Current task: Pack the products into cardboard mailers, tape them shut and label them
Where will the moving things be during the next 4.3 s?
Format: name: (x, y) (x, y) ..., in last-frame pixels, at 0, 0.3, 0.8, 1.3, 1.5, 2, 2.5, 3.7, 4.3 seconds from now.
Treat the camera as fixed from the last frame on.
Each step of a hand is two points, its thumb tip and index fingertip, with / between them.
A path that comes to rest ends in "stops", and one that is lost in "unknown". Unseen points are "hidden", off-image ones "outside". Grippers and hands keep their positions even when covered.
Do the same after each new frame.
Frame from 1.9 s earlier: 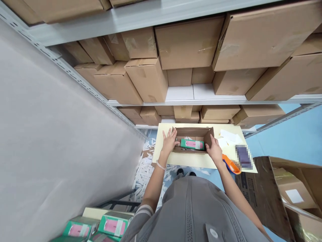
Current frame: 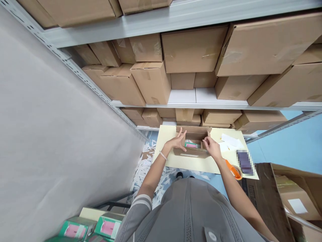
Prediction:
left hand: (185, 154)/(186, 131) (186, 151)/(186, 130) (184, 142)/(182, 131) (182, 141)/(183, 132) (181, 143)/(183, 136) (178, 146)/(180, 141) (180, 145)/(180, 139) (184, 147)/(180, 140) (183, 147)/(180, 140)
right hand: (204, 141)/(204, 142) (204, 138)/(203, 138) (206, 139)/(204, 138) (207, 139)/(205, 139) (214, 140)/(215, 138) (210, 143)/(212, 141) (209, 145)/(208, 142) (229, 174)/(232, 169) (225, 172)/(228, 172)

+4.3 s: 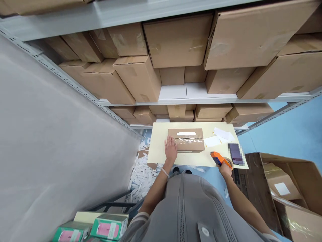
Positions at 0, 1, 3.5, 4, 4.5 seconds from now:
orange and blue tape dispenser: (221, 160) (191, 138) (195, 136) stops
left hand: (176, 144)/(173, 137) (175, 144)/(173, 137) (158, 135)/(157, 138) (168, 138)/(168, 142) unknown
right hand: (218, 165)/(220, 164) (191, 138)/(193, 138) (193, 136)/(198, 137) stops

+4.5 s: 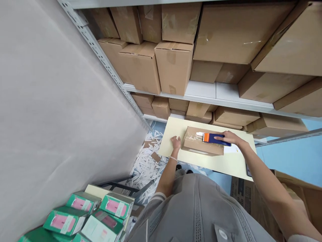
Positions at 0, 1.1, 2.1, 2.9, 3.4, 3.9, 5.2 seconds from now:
brown cardboard mailer box: (203, 141) (203, 141) (203, 141) (194, 141) (193, 137) (192, 136) hidden
orange and blue tape dispenser: (216, 138) (250, 141) (237, 145) (228, 149) (221, 144) (220, 146) (224, 162)
right hand: (214, 138)/(217, 140) (242, 137)/(250, 141) (229, 141)/(236, 142) (225, 140)/(224, 145) (222, 139)/(218, 142) (218, 147)/(217, 144) (226, 163)/(219, 154)

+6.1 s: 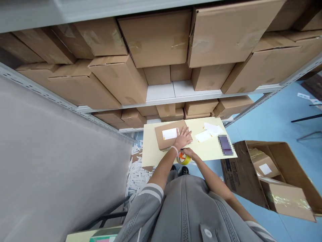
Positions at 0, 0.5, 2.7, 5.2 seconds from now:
orange and blue tape dispenser: (184, 157) (202, 153) (209, 146) (209, 146)
left hand: (193, 140)/(193, 132) (193, 140)/(192, 131) (193, 139)/(192, 131) (148, 132)/(158, 131)
right hand: (186, 153)/(183, 154) (203, 155)/(205, 148) (190, 138)/(183, 136) (196, 125)/(189, 129)

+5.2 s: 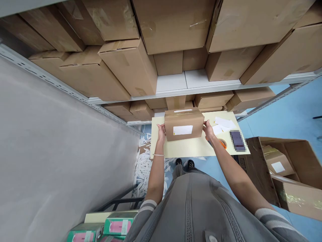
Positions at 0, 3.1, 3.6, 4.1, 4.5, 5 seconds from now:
brown cardboard mailer box: (184, 125) (186, 132) stops
white shipping label: (224, 123) (224, 123) (223, 124) (219, 118) (216, 110) (191, 120)
left hand: (157, 125)/(167, 124) (216, 134)/(215, 128) (216, 137)/(217, 130) (208, 133)/(208, 126) (205, 113)/(202, 104) (178, 118)/(177, 110)

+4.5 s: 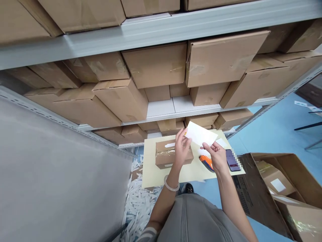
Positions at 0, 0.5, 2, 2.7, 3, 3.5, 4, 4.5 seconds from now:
white shipping label: (201, 135) (167, 171) (145, 218) (150, 230) (153, 230) (162, 230) (164, 234) outside
left hand: (191, 139)/(187, 130) (163, 148)/(163, 139) (174, 160)/(174, 160) (179, 160)/(181, 157) (180, 160)/(181, 159) (182, 160)/(182, 158) (183, 161)/(182, 159) (179, 162)/(177, 162)
right hand: (204, 144)/(204, 139) (190, 145)/(188, 145) (178, 162)/(169, 155) (184, 159)/(176, 153) (184, 160)/(176, 154) (186, 161)/(176, 155) (186, 163)/(177, 157) (183, 166)/(172, 160)

